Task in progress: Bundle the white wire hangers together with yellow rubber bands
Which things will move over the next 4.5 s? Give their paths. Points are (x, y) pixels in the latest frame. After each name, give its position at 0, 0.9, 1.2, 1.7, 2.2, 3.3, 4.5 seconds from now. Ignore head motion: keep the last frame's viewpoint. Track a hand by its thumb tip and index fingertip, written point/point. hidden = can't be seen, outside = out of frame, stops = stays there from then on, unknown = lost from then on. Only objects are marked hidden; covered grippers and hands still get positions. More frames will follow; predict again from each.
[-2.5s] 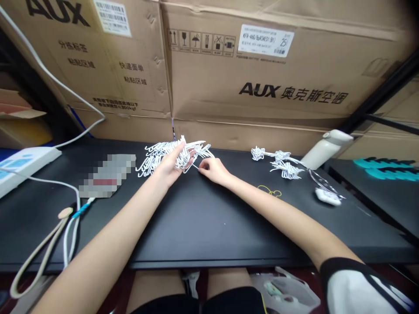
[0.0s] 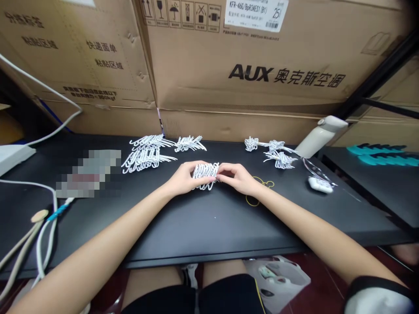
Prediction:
left hand: (215, 181)/(213, 172) (214, 181)/(212, 172) (212, 185)/(211, 171) (213, 189)/(211, 173) (214, 187)/(212, 178) (219, 187)/(215, 175) (216, 188)/(211, 183)
right hand: (217, 177)/(217, 180) (218, 177)/(215, 179) (217, 180)/(216, 181) (214, 185)/(216, 183) (213, 187)/(215, 183) (219, 180)/(215, 171) (227, 169)/(223, 158)

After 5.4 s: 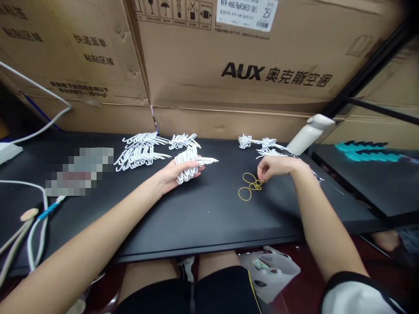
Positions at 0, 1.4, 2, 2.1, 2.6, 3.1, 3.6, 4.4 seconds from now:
bundle of white wire hangers: (189, 164) (204, 173) (187, 163) (187, 163) (187, 163) (189, 163) (197, 167) (188, 162)
yellow rubber band: (249, 178) (226, 170) (224, 166) (223, 168) (220, 168) (224, 163) (215, 164) (203, 167)
left hand: (200, 164)/(201, 158) (212, 182)/(209, 173) (197, 156)/(198, 154) (196, 156)/(198, 153) (197, 159)/(198, 155) (200, 159)/(199, 157) (208, 163)/(210, 161) (193, 149)/(193, 153)
right hand: (264, 181)/(263, 182) (224, 173)/(225, 165) (229, 168)/(225, 158) (226, 169)/(225, 164) (223, 161)/(226, 161) (219, 172)/(225, 162) (203, 178)/(213, 173) (207, 177)/(204, 175)

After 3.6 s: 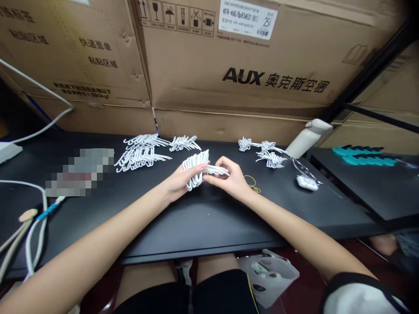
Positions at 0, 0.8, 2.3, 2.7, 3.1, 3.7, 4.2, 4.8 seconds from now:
bundle of white wire hangers: (198, 169) (189, 164) (204, 178) (202, 175) (202, 176) (217, 183) (213, 184) (211, 179)
yellow rubber band: (216, 167) (204, 169) (219, 169) (218, 166) (217, 165) hidden hidden hidden
left hand: (209, 166)/(211, 163) (194, 151)/(194, 155) (218, 172)/(218, 175) (216, 175)/(217, 171) (216, 183)/(214, 172) (222, 198)/(223, 175) (222, 197)/(214, 179) (221, 191)/(218, 177)
right hand: (204, 179)/(214, 175) (208, 179)/(205, 177) (224, 160)/(224, 161) (224, 157)/(227, 162) (225, 161)/(218, 155) (205, 194)/(206, 172) (200, 190)/(204, 181) (217, 172)/(215, 168)

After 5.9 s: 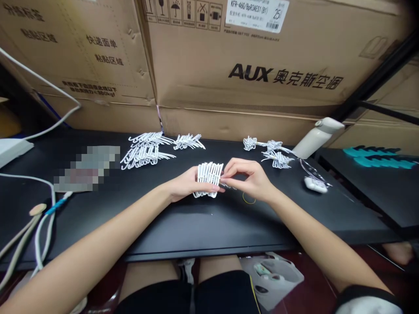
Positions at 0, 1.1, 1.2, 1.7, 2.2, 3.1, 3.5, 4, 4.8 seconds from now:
bundle of white wire hangers: (209, 179) (206, 174) (211, 177) (214, 169) (214, 173) (229, 164) (220, 172) (216, 172) (214, 169)
yellow rubber band: hidden hidden hidden hidden hidden (219, 159) (209, 170) (210, 169) (203, 167)
left hand: (220, 192)/(225, 176) (219, 188)/(221, 171) (219, 193)/(224, 170) (223, 186)/(226, 160) (224, 190)/(222, 161) (221, 182)/(205, 144) (229, 186)/(231, 174) (228, 182)/(226, 175) (224, 184)/(227, 171)
right hand: (223, 182)/(224, 184) (225, 170)/(225, 163) (222, 172)/(222, 161) (222, 177)/(222, 175) (221, 178)/(227, 178) (227, 166)/(234, 147) (221, 172)/(228, 153) (223, 171)/(223, 171) (225, 174)/(224, 173)

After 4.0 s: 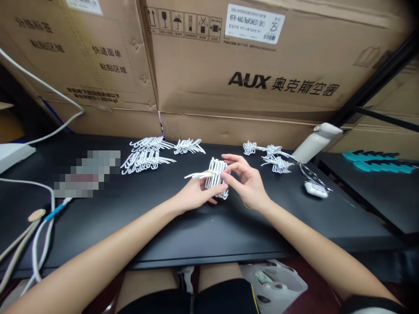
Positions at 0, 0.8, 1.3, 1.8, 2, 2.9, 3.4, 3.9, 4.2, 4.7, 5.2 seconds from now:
bundle of white wire hangers: (217, 178) (215, 175) (213, 172) (219, 178) (214, 172) (246, 160) (251, 162) stops
yellow rubber band: (210, 174) (204, 173) (202, 171) (210, 175) (209, 172) hidden hidden hidden hidden hidden hidden
small pile of white wire hangers: (189, 146) (189, 146) (189, 146) (189, 146) (189, 146) (189, 146) (189, 146) (189, 146) (181, 148) (185, 151) (189, 150)
left hand: (229, 187)/(226, 180) (224, 190)/(228, 176) (223, 185)/(226, 172) (227, 190)/(226, 174) (224, 189)/(218, 174) (210, 177)/(215, 165) (208, 175)/(212, 172) (213, 190)/(215, 191) (214, 193)/(216, 194) (213, 192)/(213, 194) (165, 153)/(160, 149)
right hand: (224, 176)/(224, 177) (226, 179)/(224, 178) (229, 172)/(225, 172) (223, 175)/(223, 166) (224, 169)/(223, 162) (250, 156)/(254, 151) (242, 162)/(235, 163) (220, 162)/(217, 155) (177, 153)/(179, 138) (181, 148)/(181, 143) (194, 139)/(194, 136)

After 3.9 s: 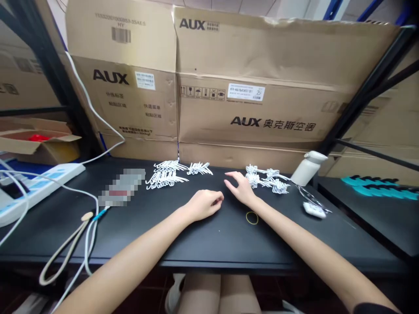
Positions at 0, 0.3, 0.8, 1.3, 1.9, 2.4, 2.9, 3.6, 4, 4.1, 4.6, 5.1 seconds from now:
white wire hanger: hidden hidden hidden hidden hidden hidden (190, 183) (205, 186) stops
white wire hanger: hidden hidden hidden hidden hidden hidden (196, 183) (219, 171) (212, 184) (210, 185) stops
left hand: (220, 203)/(222, 204) (221, 205)/(223, 207) (220, 205)/(220, 207) (183, 172)/(179, 168) (181, 175)/(178, 169) (182, 175)/(177, 175) (192, 176)/(192, 175) (205, 187)/(205, 181) (204, 192)/(203, 185) (205, 193)/(204, 186) (203, 192)/(202, 183) (181, 175)/(177, 175)
right hand: (226, 180)/(223, 174) (191, 172)/(193, 161) (194, 168)/(194, 165) (205, 162)/(205, 159) (209, 170)/(207, 169) (189, 180)/(189, 183) (200, 185)/(199, 187) (223, 179)/(223, 181) (219, 188)/(220, 190) (217, 189)/(218, 191) (214, 192)/(214, 192) (215, 189)/(214, 190)

